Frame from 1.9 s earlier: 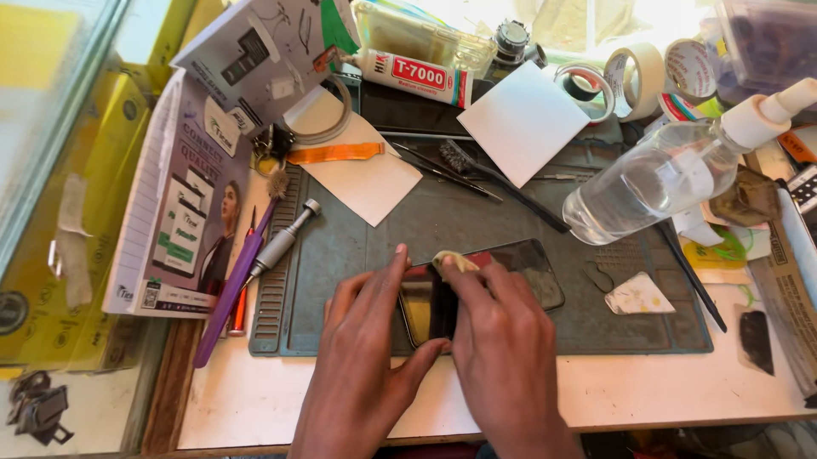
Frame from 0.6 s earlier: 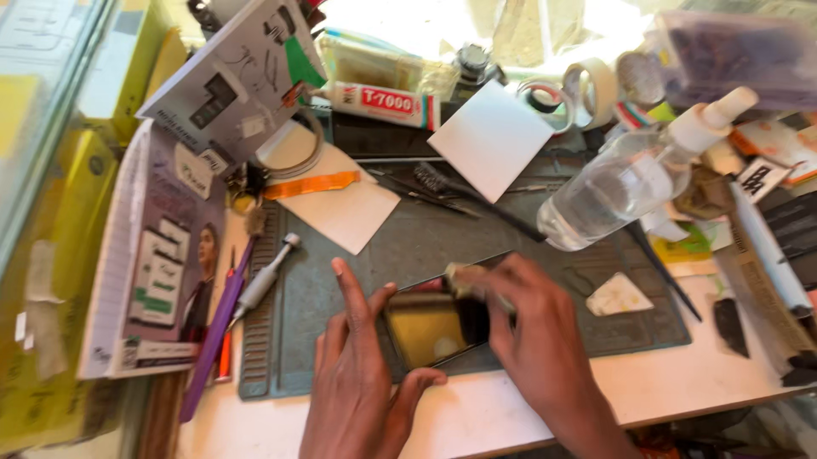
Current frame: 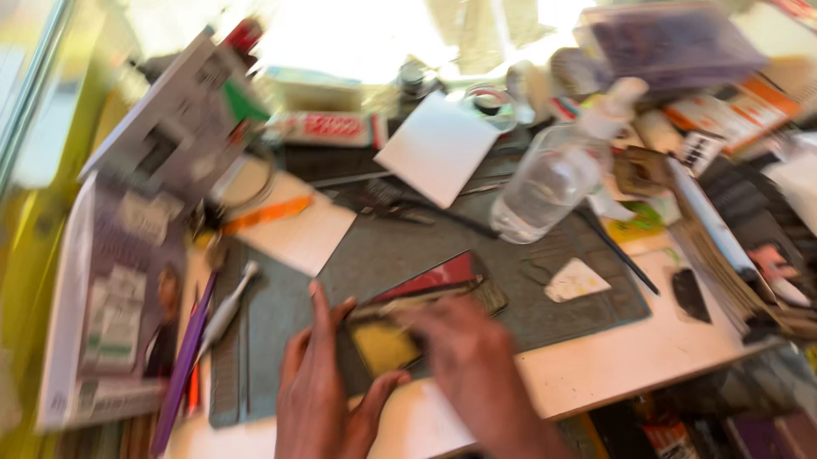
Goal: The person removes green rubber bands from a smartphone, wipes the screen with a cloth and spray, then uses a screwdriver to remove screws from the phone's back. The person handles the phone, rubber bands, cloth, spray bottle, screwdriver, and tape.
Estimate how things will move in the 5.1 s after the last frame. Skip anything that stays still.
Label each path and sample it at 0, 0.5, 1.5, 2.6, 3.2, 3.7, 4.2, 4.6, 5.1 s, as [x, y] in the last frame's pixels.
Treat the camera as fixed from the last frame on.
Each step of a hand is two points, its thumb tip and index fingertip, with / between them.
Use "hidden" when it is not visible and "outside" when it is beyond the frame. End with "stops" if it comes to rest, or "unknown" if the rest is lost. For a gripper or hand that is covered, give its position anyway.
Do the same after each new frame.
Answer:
pale green cloth: [415, 306] [484, 330] [612, 287] [612, 287] [612, 287] [612, 287] [593, 269] [586, 265] [444, 279]
clear spray bottle: [555, 176] [555, 176] [553, 167] [592, 334] [574, 318] [570, 160] stops
left hand: [396, 380]/[301, 282] [392, 377]/[310, 280] [400, 356]/[348, 289] [408, 356]/[353, 285] [412, 363]/[352, 285] [409, 366]/[350, 293] [408, 366]/[351, 292] [408, 360]/[344, 297] [405, 363]/[338, 280]
right hand: [435, 336]/[405, 309] [511, 359]/[489, 328] [513, 172]/[613, 51] [539, 295]/[505, 222] [530, 277]/[509, 205] [579, 114]/[628, 58] [576, 278]/[603, 240] [613, 252]/[595, 242] [463, 299]/[434, 269]

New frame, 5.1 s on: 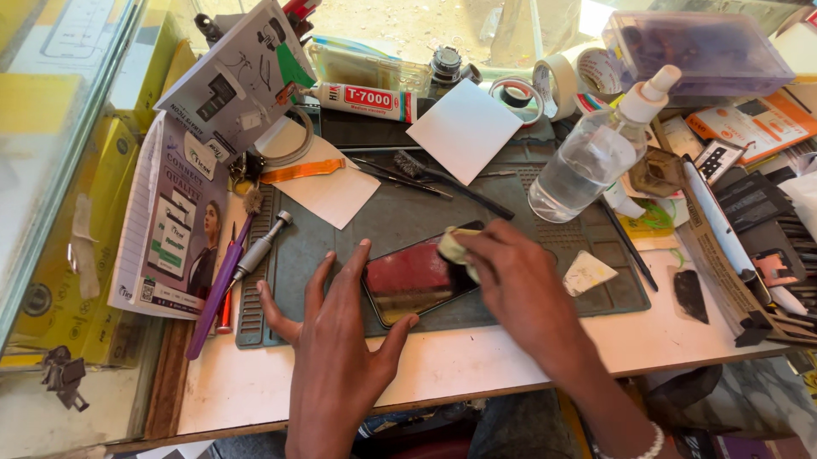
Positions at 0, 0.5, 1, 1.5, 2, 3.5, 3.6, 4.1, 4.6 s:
black smartphone: [428, 273] [439, 266] [421, 273] [422, 273] [446, 260] [424, 267] [431, 272] stops
pale green cloth: [458, 247] [418, 274] [450, 264] [445, 248] [389, 265] [442, 260] [457, 227] [483, 235] [469, 261]
right hand: [472, 272]/[449, 242] [447, 301]/[417, 273] [464, 289]/[443, 261] [462, 289]/[438, 250] [421, 289]/[390, 264] [462, 274]/[446, 247] [470, 251]/[461, 232] [493, 262]/[487, 238] [490, 285]/[464, 253]

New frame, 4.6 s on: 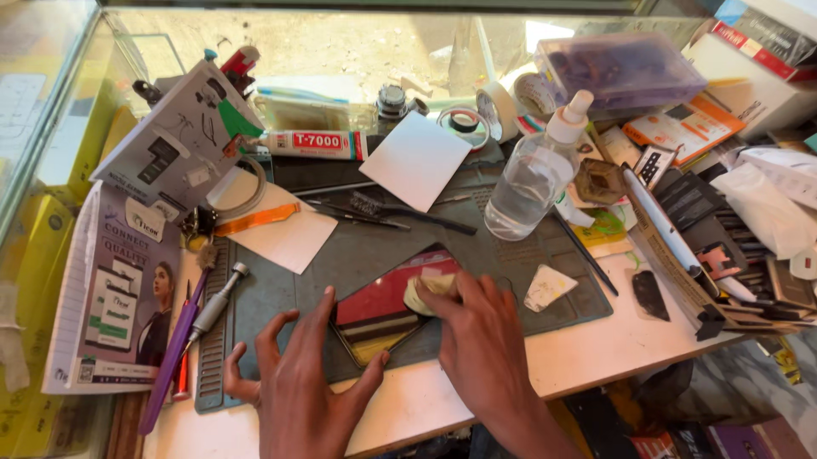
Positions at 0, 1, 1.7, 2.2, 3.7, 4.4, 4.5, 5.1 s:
black smartphone: [396, 302] [400, 305] [415, 290] [425, 285] [418, 292] [342, 319] [339, 325] [339, 415]
gray phone back cover: hidden hidden hidden hidden hidden [426, 296] [426, 296] [401, 308]
pale green cloth: [430, 291] [457, 261] [569, 269] stops
left hand: [380, 359]/[326, 284] [380, 365]/[325, 299] [416, 336]/[384, 240] [432, 323]/[398, 239] [407, 350]/[371, 251] [281, 356]/[354, 288] [280, 365]/[345, 295] outside/[327, 359]
right hand: [456, 311]/[427, 282] [489, 310]/[459, 257] [535, 313]/[554, 273] [532, 317]/[549, 283] [532, 318]/[541, 300] [526, 315]/[531, 298] [526, 314]/[531, 298] [426, 331]/[431, 268]

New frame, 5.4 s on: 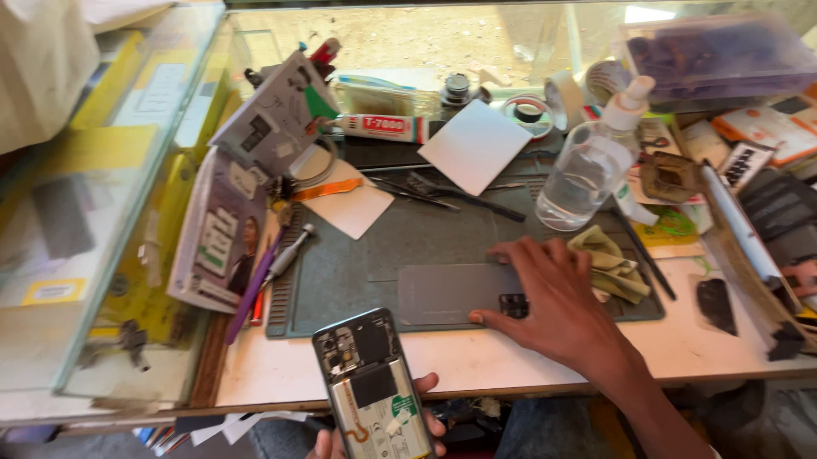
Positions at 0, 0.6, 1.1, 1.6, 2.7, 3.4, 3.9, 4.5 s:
black smartphone: [374, 395] [416, 334] [425, 291] [441, 297] [441, 287] stops
gray phone back cover: [462, 295] [544, 255] [568, 242] [434, 239] stops
gray precision screwdriver: [288, 254] [288, 254] [288, 254] [288, 254] [295, 242] [442, 345] [436, 349] [437, 357]
left hand: [322, 426]/[381, 356] [385, 341]/[417, 301] [481, 325]/[452, 291] [473, 337]/[477, 323] [291, 256]/[271, 253] [451, 356]/[432, 327] [426, 364]/[430, 338] [425, 369]/[430, 347]
right hand: [476, 323]/[498, 258] [574, 260]/[584, 231] [598, 253]/[600, 234] [469, 216]/[448, 207] [498, 339]/[506, 303] [494, 327]/[473, 312] [494, 350]/[492, 326] [481, 345]/[494, 359]

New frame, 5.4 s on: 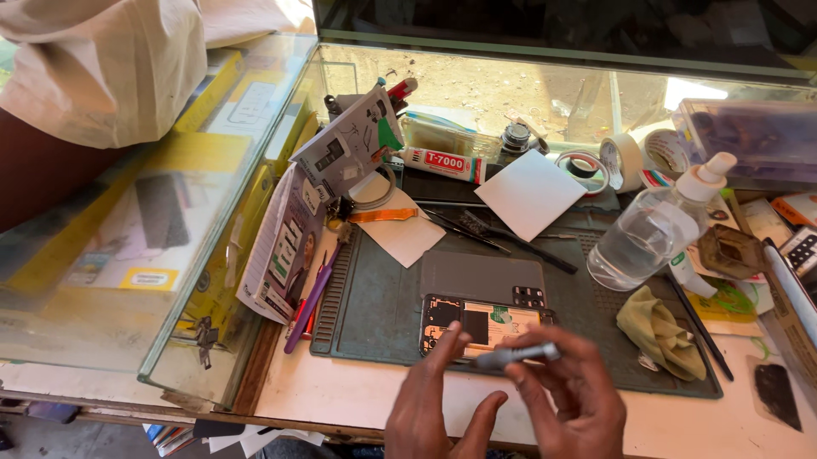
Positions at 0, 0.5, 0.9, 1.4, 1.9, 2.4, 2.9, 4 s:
gray precision screwdriver: [508, 357] [495, 315] [488, 317] [483, 313] [476, 305] [477, 307] [476, 311] [496, 283]
left hand: [495, 398]/[449, 330] [448, 371]/[410, 333] [453, 379]/[419, 339] [454, 382]/[425, 346] [453, 381]/[426, 350] [453, 381]/[427, 350] [451, 376]/[424, 346] [431, 285]/[445, 269]
right hand: [512, 369]/[533, 321] [500, 329]/[518, 270] [489, 331]/[508, 270] [478, 323]/[488, 268] [475, 320]/[472, 267] [481, 324]/[476, 268] [493, 325]/[473, 268] [487, 296]/[500, 247]

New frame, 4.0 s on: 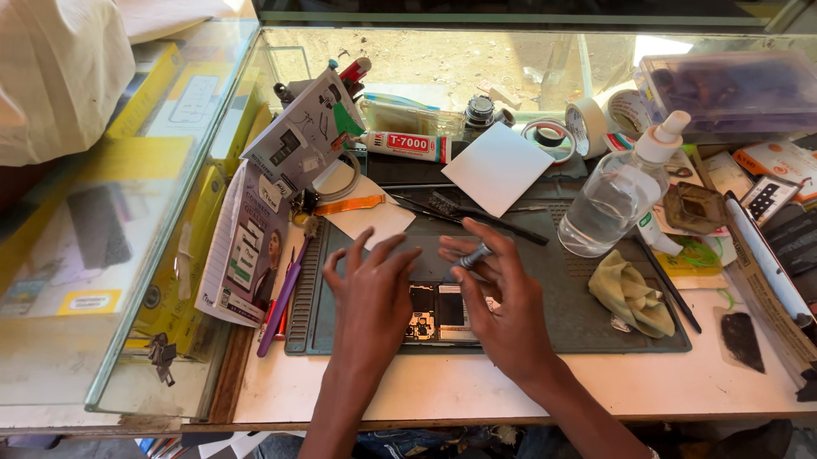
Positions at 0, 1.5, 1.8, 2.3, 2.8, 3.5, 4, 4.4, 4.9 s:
gray precision screwdriver: [467, 261] [443, 260] [451, 252] [458, 244] [430, 260] [407, 258] [414, 259] [432, 248] [432, 251]
left hand: [404, 269]/[418, 252] [409, 290]/[399, 264] [419, 296]/[418, 272] [415, 274]/[418, 254] [398, 295]/[393, 283] [398, 297]/[390, 287] [398, 289]/[389, 273] [404, 291]/[397, 272] [415, 303]/[394, 272]
right hand: [460, 275]/[468, 225] [447, 266]/[428, 224] [445, 264]/[440, 214] [448, 256]/[451, 211] [420, 273]/[418, 230] [394, 275]/[385, 222] [433, 268]/[397, 221] [423, 258]/[423, 207] [425, 262]/[422, 215]

